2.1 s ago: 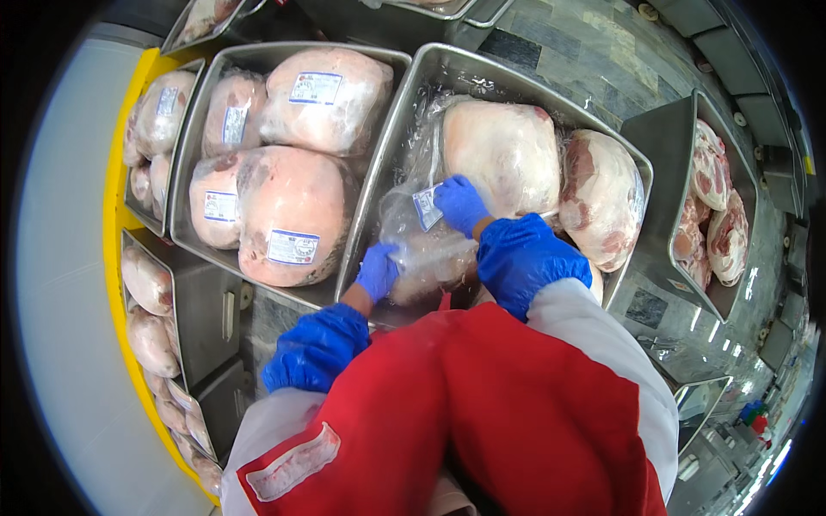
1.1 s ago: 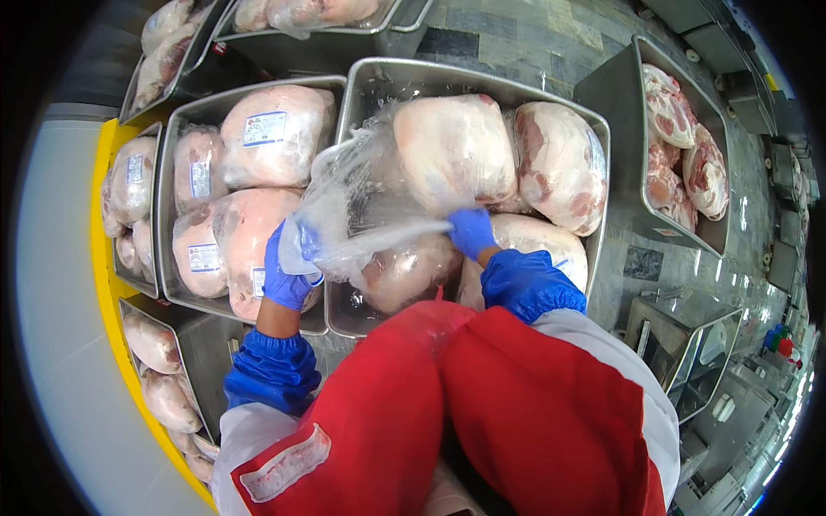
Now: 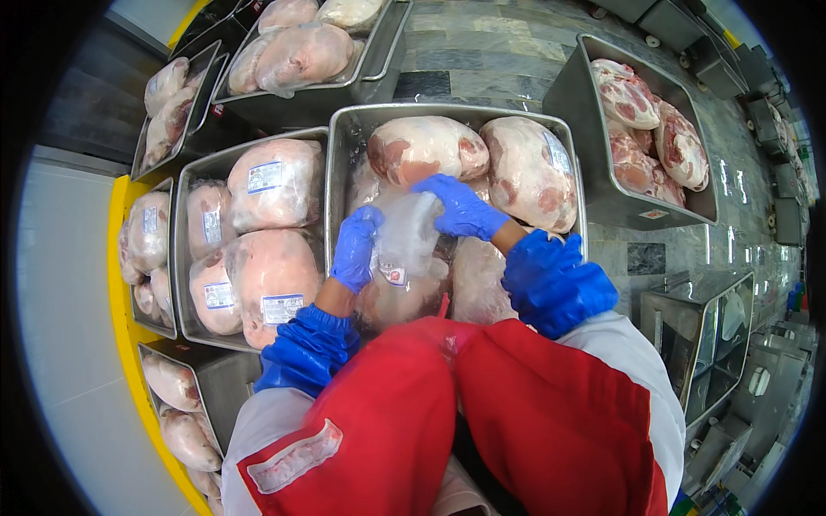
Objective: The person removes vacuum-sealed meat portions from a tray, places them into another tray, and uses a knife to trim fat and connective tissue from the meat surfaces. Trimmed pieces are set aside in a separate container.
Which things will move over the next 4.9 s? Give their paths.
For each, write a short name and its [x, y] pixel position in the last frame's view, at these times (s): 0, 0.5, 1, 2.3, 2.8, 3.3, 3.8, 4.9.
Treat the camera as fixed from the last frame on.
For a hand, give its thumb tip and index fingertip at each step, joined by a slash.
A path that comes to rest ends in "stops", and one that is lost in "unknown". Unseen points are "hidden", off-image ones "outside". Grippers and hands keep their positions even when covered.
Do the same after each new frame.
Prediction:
large raw pork leg: [427, 152] [396, 145] [406, 193] [404, 183] [418, 200] [423, 216] [407, 192] [419, 208]
clear plastic vacuum bag: [407, 235] [348, 221] [333, 275] [384, 266] [382, 274] [395, 248] [411, 155] [408, 279]
left hand: [378, 223]/[379, 224] [283, 204]/[288, 185] [275, 278]/[278, 267] [395, 296]/[400, 288] [355, 274]/[356, 261] [349, 223]/[352, 202] [385, 123]/[388, 109] [391, 280]/[392, 273]
right hand: [432, 223]/[418, 191] [378, 193]/[378, 191] [382, 232]/[375, 222] [346, 230]/[337, 213] [417, 239]/[437, 241] [461, 242]/[454, 226] [425, 155]/[433, 148] [419, 267]/[415, 251]

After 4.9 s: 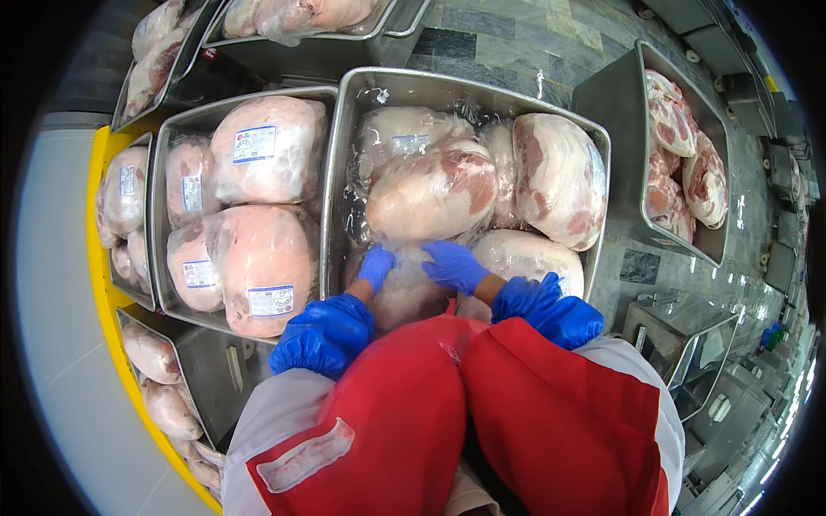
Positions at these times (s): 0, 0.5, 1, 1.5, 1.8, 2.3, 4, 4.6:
large raw pork leg: [432, 191] [432, 199] [436, 195] [436, 171] [406, 186] [402, 181] [405, 192] [406, 201]
clear plastic vacuum bag: [410, 268] [402, 289] [411, 272] [411, 221] [390, 225] [387, 228] [355, 268] [405, 293]
left hand: [389, 261]/[391, 253] [394, 277]/[391, 263] [396, 251]/[405, 248] [380, 197]/[392, 198] [347, 188]/[368, 185] [361, 201]/[365, 208] [300, 258]/[315, 260] [382, 262]/[387, 261]
right hand: [428, 266]/[425, 246] [359, 267]/[359, 257] [421, 282]/[423, 248] [448, 215]/[440, 202] [439, 229]/[425, 204] [406, 256]/[406, 239] [437, 249]/[442, 253] [433, 287]/[434, 267]

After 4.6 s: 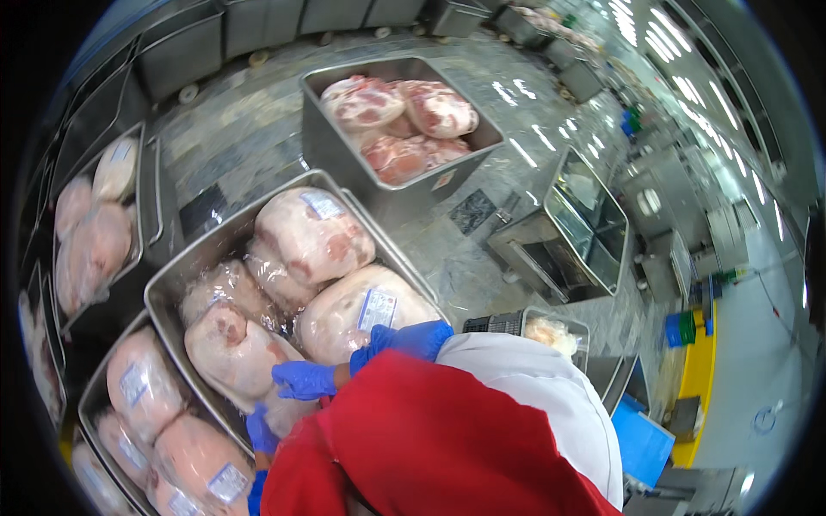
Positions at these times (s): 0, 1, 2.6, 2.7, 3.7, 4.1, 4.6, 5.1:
large raw pork leg: [236, 352] [237, 324] [224, 329] [224, 329] [229, 324] [223, 331] [217, 330] [216, 342]
clear plastic vacuum bag: [287, 410] [210, 376] [250, 408] [249, 406] [218, 363] [212, 391] [204, 395] [201, 381]
left hand: [260, 405]/[263, 401] [177, 380]/[176, 369] [224, 435]/[222, 426] [217, 423]/[216, 415] [199, 379]/[198, 379] [172, 413]/[169, 401] [158, 415]/[154, 406] [181, 412]/[183, 406]
right hand: [287, 389]/[277, 376] [239, 354]/[231, 349] [232, 340]/[223, 334] [224, 336]/[219, 332] [214, 313]/[220, 312] [262, 331]/[258, 315] [240, 327]/[239, 320] [184, 290]/[180, 284]

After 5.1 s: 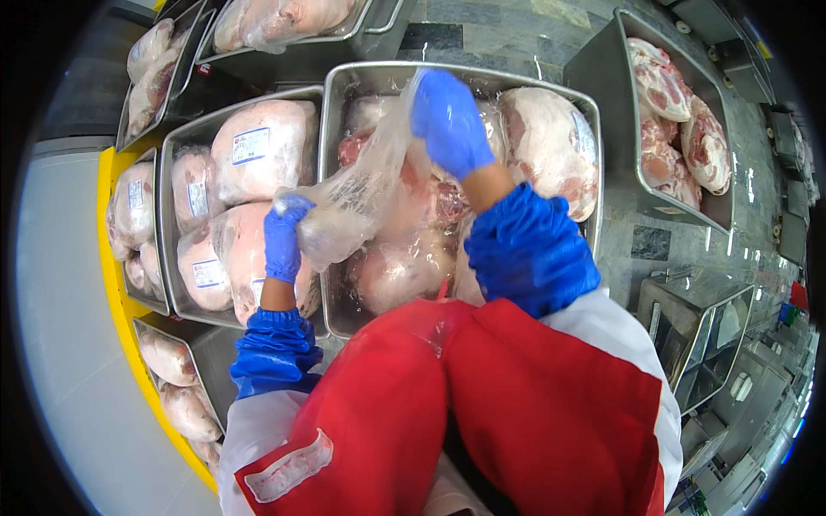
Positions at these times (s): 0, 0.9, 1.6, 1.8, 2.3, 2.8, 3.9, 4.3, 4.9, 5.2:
large raw pork leg: [403, 174] [416, 158] [416, 169] [411, 184] [400, 186] [411, 187] [414, 167] [410, 175] [408, 197] [409, 188]
clear plastic vacuum bag: [355, 200] [364, 205] [351, 214] [328, 196] [392, 102] [376, 126] [421, 242] [437, 239] [401, 170] [402, 152]
left hand: [300, 209]/[308, 203] [331, 218]/[337, 206] [307, 224]/[317, 217] [293, 215]/[301, 203] [342, 57]/[339, 39] [345, 110]/[347, 96] [400, 224]/[398, 199] [386, 264]/[376, 255] [364, 132]/[360, 125] [383, 138]/[377, 135]
right hand: [415, 104]/[412, 94] [426, 182]/[425, 174] [436, 164]/[434, 157] [442, 128]/[445, 121] [397, 197]/[410, 185] [400, 97]/[395, 71] [437, 232]/[429, 228] [466, 233]/[454, 224] [437, 154]/[430, 147] [422, 137]/[416, 131]

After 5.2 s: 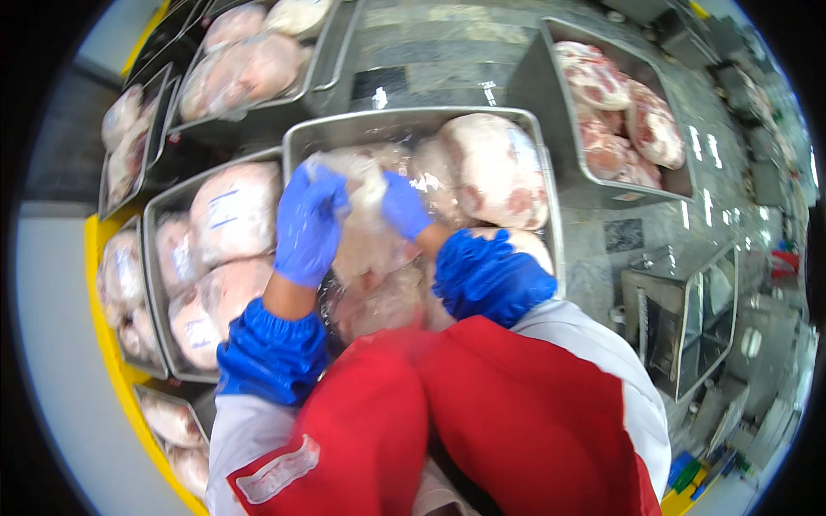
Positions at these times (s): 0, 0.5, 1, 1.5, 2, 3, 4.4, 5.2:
large raw pork leg: [372, 226] [377, 193] [377, 193] [377, 193] [377, 193] [380, 211] stops
clear plastic vacuum bag: [359, 193] [382, 229] [380, 218] [352, 262] [378, 191] [345, 244] [349, 281] [382, 243]
left hand: [337, 182]/[332, 180] [369, 281]/[369, 268] [385, 230]/[375, 201] [351, 273]/[349, 260] [377, 190]/[374, 172] [314, 256]/[317, 245] [356, 310]/[344, 286] [378, 251]/[369, 238]
right hand: [378, 179]/[372, 173] [404, 189]/[401, 188] [374, 227]/[372, 219] [432, 264]/[433, 254] [348, 261]/[351, 260] [419, 256]/[421, 247] [381, 227]/[379, 224] [393, 249]/[400, 253]

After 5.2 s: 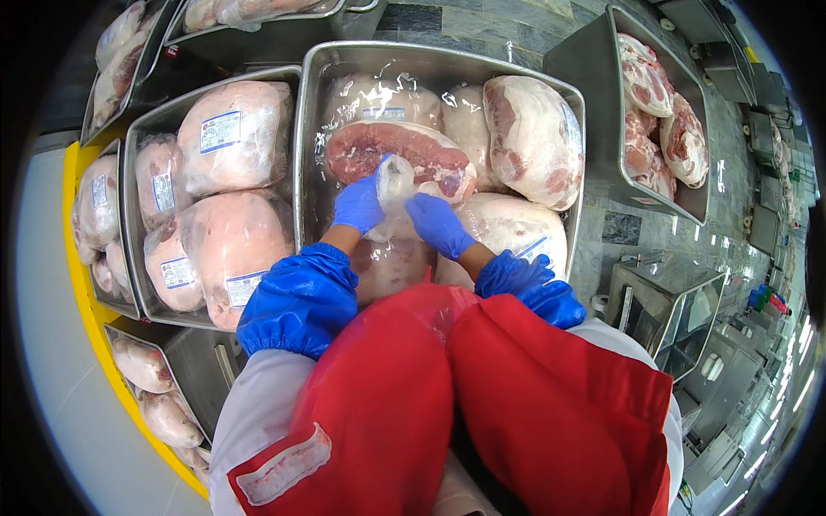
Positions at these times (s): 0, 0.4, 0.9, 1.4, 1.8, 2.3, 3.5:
clear plastic vacuum bag: [394, 193] [386, 184] [386, 227] [386, 227] [386, 227] [386, 227] [417, 238]
black-handled knife: hidden hidden hidden outside outside hidden [438, 178]
left hand: [387, 201]/[379, 184] [378, 192]/[372, 167] [429, 211]/[424, 184] [507, 272]/[517, 246] [529, 304]/[539, 281] [490, 324]/[499, 303] [424, 217]/[415, 210]
right hand: [408, 204]/[414, 208] [396, 222]/[404, 222] [493, 308]/[495, 307] [531, 480]/[530, 479] outside [556, 497]/[561, 497] [466, 225]/[464, 198]

